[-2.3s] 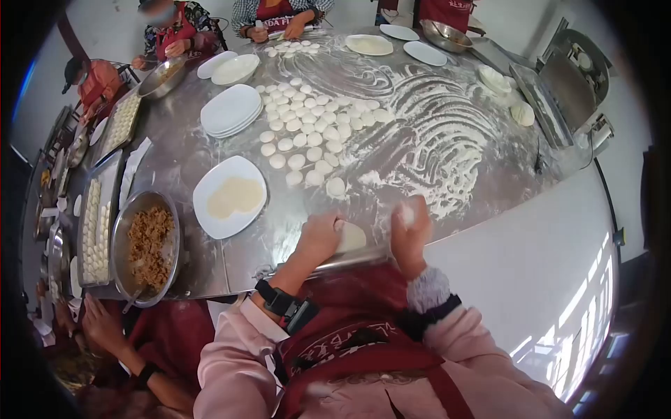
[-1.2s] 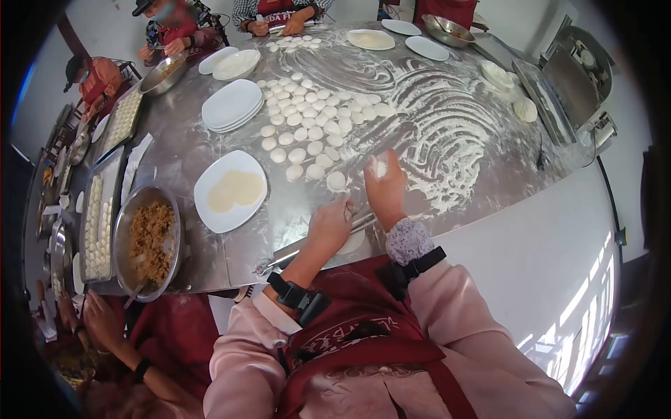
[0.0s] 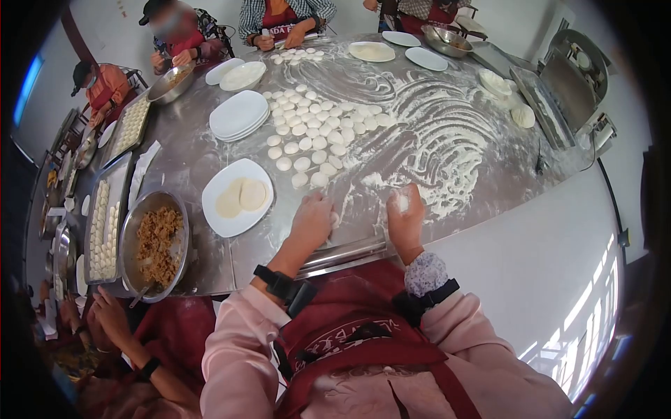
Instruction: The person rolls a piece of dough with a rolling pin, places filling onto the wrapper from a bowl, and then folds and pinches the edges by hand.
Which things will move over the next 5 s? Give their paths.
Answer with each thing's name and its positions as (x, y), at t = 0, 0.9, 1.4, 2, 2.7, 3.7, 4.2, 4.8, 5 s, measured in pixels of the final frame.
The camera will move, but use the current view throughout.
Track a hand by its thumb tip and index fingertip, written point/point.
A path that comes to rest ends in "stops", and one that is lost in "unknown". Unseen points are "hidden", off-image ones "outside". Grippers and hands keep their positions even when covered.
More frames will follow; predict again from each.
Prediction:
steel rolling pin with handle: (341, 256) (335, 247) (327, 241) (332, 244) (335, 248) (329, 243) (333, 246) (343, 258) (332, 243)
round piece of dough: (329, 219) (350, 230) (354, 232) (355, 223) (358, 229) (355, 239) (355, 228) (353, 235) (353, 244)
left hand: (331, 213)/(330, 208) (351, 226)/(349, 224) (351, 215)/(348, 212) (350, 213)/(349, 210) (349, 223)/(351, 219) (351, 213)/(352, 210) (351, 217)/(353, 212) (345, 222)/(347, 220) (349, 221)/(350, 217)
right hand: (392, 194)/(399, 192) (380, 180)/(388, 175) (370, 166)/(379, 163) (376, 175)/(386, 174) (379, 182)/(388, 180) (371, 169)/(382, 166) (380, 176)/(386, 177) (392, 198)/(400, 198) (375, 174)/(386, 170)

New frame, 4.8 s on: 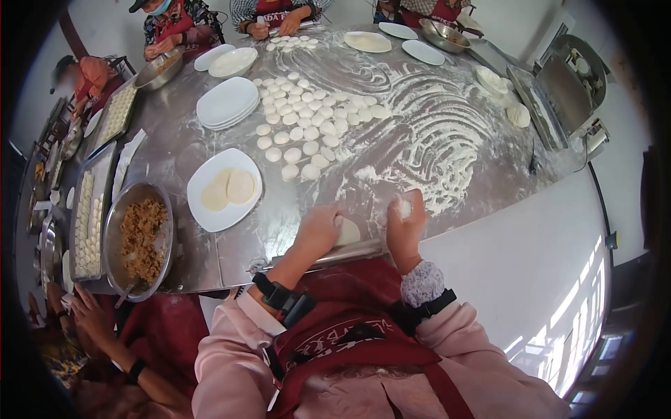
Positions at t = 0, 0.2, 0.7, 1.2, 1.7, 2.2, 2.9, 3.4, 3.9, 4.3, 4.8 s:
steel rolling pin with handle: (335, 256) (324, 240) (320, 240) (325, 239) (322, 252) (332, 252) (324, 242) (333, 248) (336, 251) (334, 245) (338, 254)
round piece of dough: (346, 231) (346, 240) (345, 242) (344, 244) (214, 169) (207, 167) stops
round piece of dough: (290, 172) (290, 172) (290, 172) (290, 172) (290, 172) (319, 221) (350, 216) (350, 223) (347, 229) (351, 223) (342, 214)
left hand: (338, 217)/(340, 215) (343, 217)/(343, 212) (346, 214)/(345, 210) (344, 215)/(345, 211) (228, 181)/(226, 173) (318, 219)/(317, 209) (353, 215)/(346, 211) (346, 213)/(343, 209) (342, 217)/(338, 212) (351, 211)/(345, 206) (334, 207)/(332, 203)
right hand: (389, 194)/(397, 194) (371, 169)/(382, 164) (372, 165)/(381, 163) (375, 172)/(384, 167) (386, 187)/(393, 186) (386, 187)/(393, 186) (378, 170)/(384, 172) (382, 182)/(390, 182) (387, 193)/(395, 190) (380, 179)/(388, 176) (391, 193)/(397, 195)

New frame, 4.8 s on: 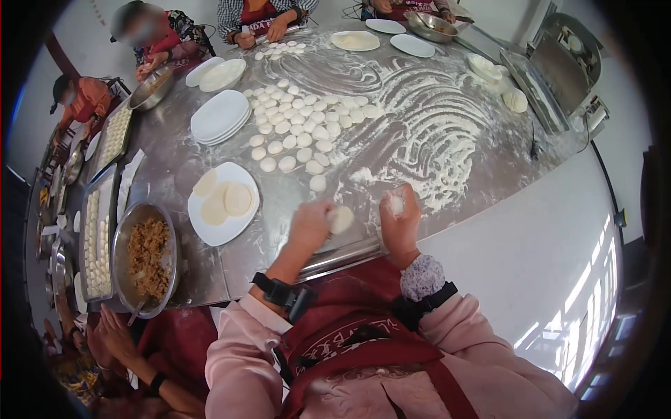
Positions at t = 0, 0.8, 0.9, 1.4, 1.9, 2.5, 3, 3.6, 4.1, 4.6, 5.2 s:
steel rolling pin with handle: (335, 261) (326, 248) (317, 243) (322, 246) (327, 250) (335, 260) (335, 261) (329, 253) (324, 254) (322, 263) (322, 262)
round piece of dough: (340, 219) (349, 227) (347, 236) (347, 235) (348, 227) (348, 234) (344, 234) (348, 228) (349, 232) (246, 193) (227, 201)
left hand: (331, 212)/(329, 209) (346, 220)/(347, 216) (344, 209)/(344, 205) (343, 214)/(343, 207) (342, 216)/(343, 211) (337, 220)/(336, 215) (337, 220)/(337, 214) (338, 222)/(340, 215) (349, 221)/(348, 215) (242, 187)/(233, 174) (197, 167)/(187, 154)
right hand: (385, 195)/(391, 197) (365, 175)/(374, 173) (354, 161)/(364, 158) (362, 169)/(372, 163) (368, 176)/(378, 174) (381, 194)/(389, 193) (384, 196)/(392, 197) (372, 183)/(384, 174) (372, 179)/(383, 173) (387, 199)/(392, 201) (385, 197)/(390, 197)

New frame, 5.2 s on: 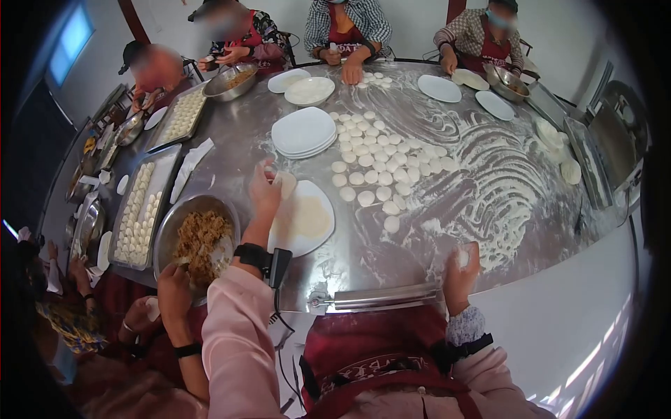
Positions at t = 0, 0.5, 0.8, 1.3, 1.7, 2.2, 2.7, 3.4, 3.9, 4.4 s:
steel rolling pin with handle: (382, 299) (387, 299) (395, 300) (399, 304) (397, 305) (395, 296) (392, 285) (396, 293) (398, 299) (398, 301)
round piece of dough: (391, 223) (391, 223) (384, 243) (416, 278) (412, 283) (414, 277) (413, 270) (412, 273) stops
left hand: (278, 178)/(270, 162) (352, 219)/(360, 206) (387, 249)/(392, 242) (418, 275)/(415, 272) (412, 272)/(407, 268) (409, 269)/(407, 266) (407, 265)/(406, 260) (407, 262)/(405, 259) (405, 265)/(403, 260) (408, 269)/(405, 259)
right hand: (453, 252)/(457, 253) (454, 248)/(460, 249) (454, 250)/(459, 252) (456, 245)/(462, 247) (456, 256)/(462, 253) (451, 246)/(459, 245) (444, 229)/(449, 227) (448, 240)/(457, 238) (456, 253)/(459, 257) (454, 258)/(461, 258)

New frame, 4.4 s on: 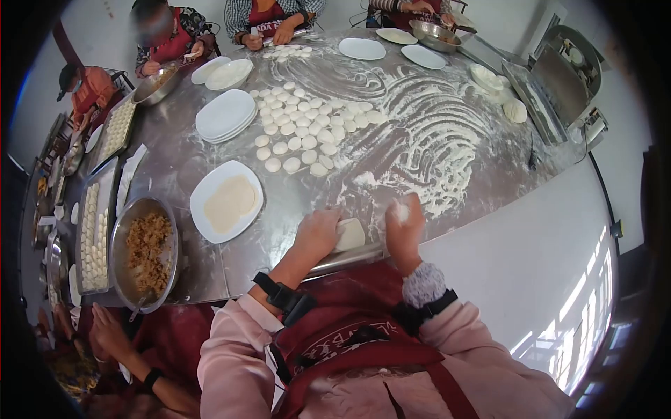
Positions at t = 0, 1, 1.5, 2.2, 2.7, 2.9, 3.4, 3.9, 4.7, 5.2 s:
steel rolling pin with handle: (339, 261) (326, 247) (322, 245) (335, 258) (332, 264) (339, 264) (326, 246) (326, 248) (318, 241) (320, 241)
round piece of dough: (349, 235) (349, 238) (346, 238) (216, 176) stops
round piece of dough: (318, 170) (318, 170) (318, 170) (309, 201) (302, 224) (346, 236) (345, 222) stops
left hand: (345, 227)/(340, 218) (340, 217)/(337, 212) (340, 219)/(339, 207) (330, 170)/(330, 157) (305, 224)/(308, 219) (339, 232)/(335, 226) (348, 219)/(345, 217) (342, 213)/(338, 210) stops
right hand: (389, 206)/(398, 204) (369, 175)/(378, 172) (364, 171)/(375, 164) (385, 193)/(392, 192) (388, 196)/(394, 197) (390, 201)/(397, 202) (367, 174)/(377, 171) (368, 176)/(377, 174) (357, 164)/(368, 159) (359, 165)/(370, 157)

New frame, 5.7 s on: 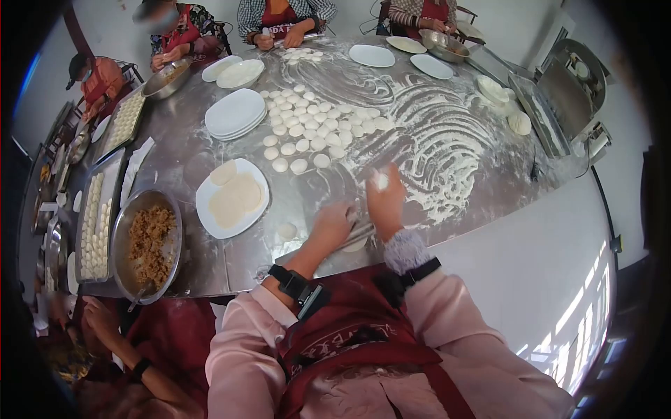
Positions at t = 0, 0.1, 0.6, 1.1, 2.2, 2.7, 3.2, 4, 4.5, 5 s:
steel rolling pin with handle: (329, 245) (337, 257) (340, 258) (341, 261) (330, 266) (335, 262) (328, 245) (341, 261) (341, 260) (338, 256)
round piece of dough: (354, 241) (356, 233) (352, 233) (348, 237) (318, 220) (228, 179) stops
round piece of dough: (287, 231) (287, 231) (287, 231) (287, 231) hidden (322, 237) (351, 226) (352, 236) stops
left hand: (351, 212)/(348, 207) (348, 222)/(346, 217) (345, 222)/(344, 216) (338, 224)/(339, 220) (307, 215)/(305, 206) (316, 235)/(315, 224) (351, 219)/(348, 215) (342, 231)/(338, 227) stops
right hand: (372, 175)/(383, 172) (387, 196)/(397, 194) (388, 201)/(396, 200) (391, 205)/(401, 202) (394, 208)/(400, 207) (388, 196)/(396, 196) (371, 173)/(378, 173) (390, 205)/(397, 204) (390, 204)/(399, 199) (387, 198)/(394, 197)

